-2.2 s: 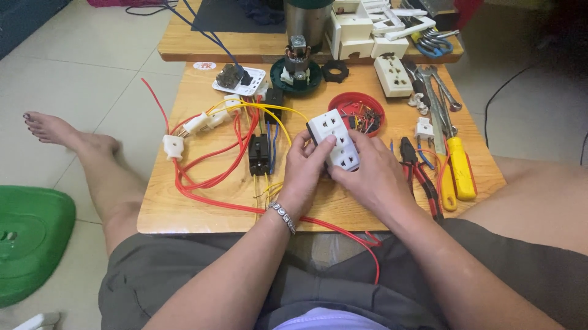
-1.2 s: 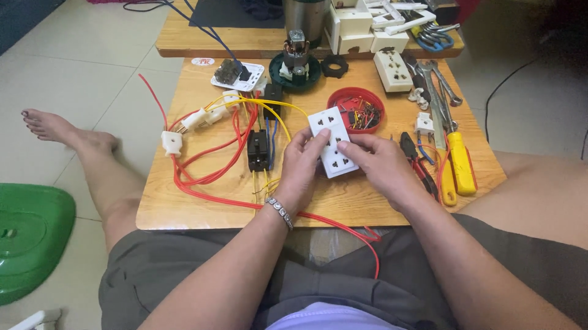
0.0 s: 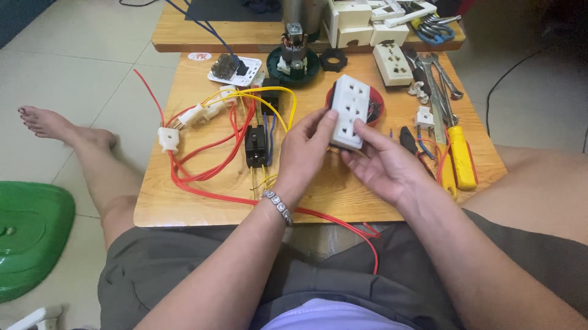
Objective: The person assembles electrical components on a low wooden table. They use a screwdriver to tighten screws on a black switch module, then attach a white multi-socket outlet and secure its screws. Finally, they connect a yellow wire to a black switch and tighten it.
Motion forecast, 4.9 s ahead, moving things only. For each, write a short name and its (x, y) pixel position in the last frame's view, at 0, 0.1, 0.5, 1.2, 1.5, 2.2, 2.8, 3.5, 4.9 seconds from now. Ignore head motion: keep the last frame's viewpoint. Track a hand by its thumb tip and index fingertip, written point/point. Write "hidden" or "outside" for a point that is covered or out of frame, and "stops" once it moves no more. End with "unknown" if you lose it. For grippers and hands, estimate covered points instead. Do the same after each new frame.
white three-socket outlet with yellow wire: (348, 113) (346, 113) (314, 119) (312, 125) (320, 128) stops
round red dish of small parts: (358, 104) (358, 104) (358, 104) (359, 126) (364, 129) (362, 134) stops
left hand: (334, 115)/(330, 112) (348, 116)/(333, 111) (323, 119)/(308, 118) (321, 128)/(308, 123) (328, 132)/(315, 126) stops
right hand: (359, 121)/(356, 127) (355, 123)/(352, 126) (349, 128)/(350, 124) (378, 138)/(382, 138) (374, 138)/(370, 134) (363, 147)/(362, 147) (359, 150)/(363, 149) (364, 148)/(366, 149) (345, 121)/(349, 118)

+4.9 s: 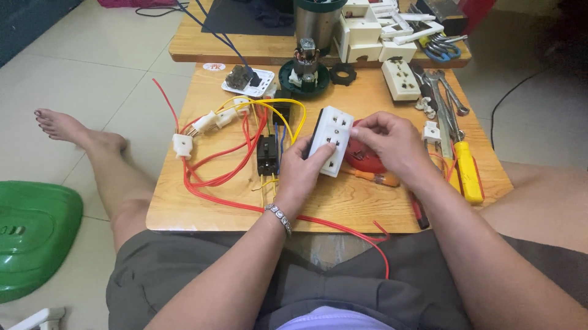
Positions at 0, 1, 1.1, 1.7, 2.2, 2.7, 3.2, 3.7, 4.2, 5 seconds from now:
white three-socket outlet with yellow wire: (329, 141) (328, 140) (328, 140) (329, 140) (329, 139) (328, 138) (318, 128) (323, 131) (326, 132) (326, 134)
small metal screw: hidden hidden hidden hidden hidden (373, 152) (344, 156) (331, 143) stops
left hand: (336, 147)/(324, 138) (336, 145)/(322, 137) (336, 145)/(322, 137) (336, 146)/(324, 137) (336, 145)/(323, 137) (334, 143)/(321, 135) (323, 126)/(313, 124) (318, 127)/(318, 126) (325, 131)/(320, 127) (329, 132)/(324, 128)
right hand: (353, 134)/(357, 131) (356, 169)/(363, 166) (358, 170)/(365, 167) (372, 168)/(377, 162) (372, 165)/(373, 159) (374, 157)/(380, 152) (354, 160)/(350, 149) (336, 146)/(337, 137) (331, 146)/(333, 138) (332, 147)/(345, 138)

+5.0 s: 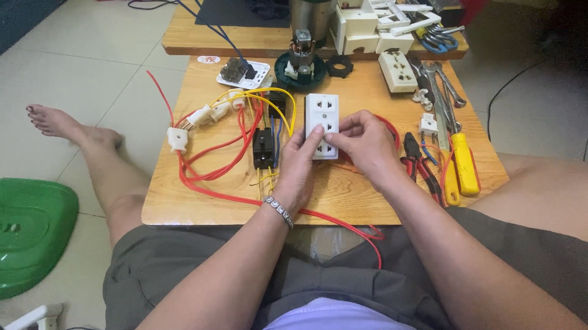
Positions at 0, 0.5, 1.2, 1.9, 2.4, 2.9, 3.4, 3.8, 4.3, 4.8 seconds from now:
white three-socket outlet with yellow wire: (322, 126) (320, 127) (318, 122) (327, 132) (322, 135) (318, 136) (324, 144) stops
small orange screwdriver: (350, 168) (350, 168) (360, 171) (376, 151) (382, 154) (378, 161) (381, 154) (376, 160) (375, 157) (372, 155)
left hand: (324, 125)/(319, 121) (328, 128)/(313, 120) (327, 129)/(304, 115) (335, 144)/(318, 122) (330, 145)/(315, 124) (325, 145)/(308, 130) (327, 152)/(314, 137) (325, 153)/(314, 138) (326, 153)/(316, 141) (327, 153)/(318, 142)
right hand: (328, 141)/(340, 131) (344, 147)/(350, 142) (363, 186)/(361, 175) (378, 156)/(369, 146) (373, 156)/(361, 147) (371, 165)/(362, 157) (377, 157)/(367, 147) (369, 169)/(364, 158) (367, 167)/(364, 157) (365, 166)/(361, 158)

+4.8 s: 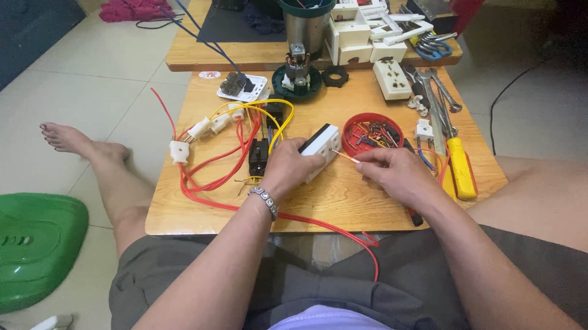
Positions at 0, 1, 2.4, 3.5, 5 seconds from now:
right hand: (360, 172)/(357, 164) (364, 179)/(367, 168) (362, 166)/(358, 178) (363, 171)/(360, 171) (362, 175)/(359, 169)

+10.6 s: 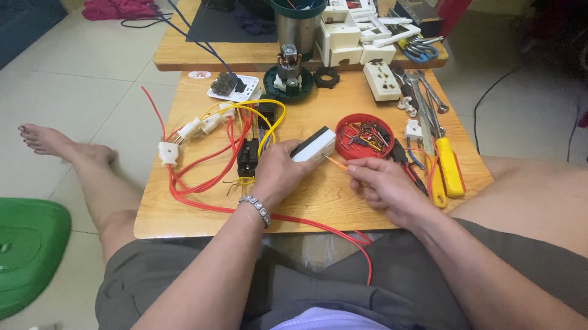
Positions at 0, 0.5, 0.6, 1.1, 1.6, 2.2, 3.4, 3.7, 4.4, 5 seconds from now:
small orange screwdriver: (350, 171) (349, 173) (349, 173) (350, 177) (349, 174) (349, 179) (346, 177) (348, 184) (347, 184) (343, 182)
right hand: (351, 169)/(344, 162) (341, 179)/(343, 166) (343, 180)/(339, 173) (348, 171)/(344, 171) (341, 177)/(345, 167) (346, 175)/(350, 176) (340, 179)/(338, 175) (339, 174)/(336, 178) (345, 174)/(336, 175) (340, 181)/(339, 180)

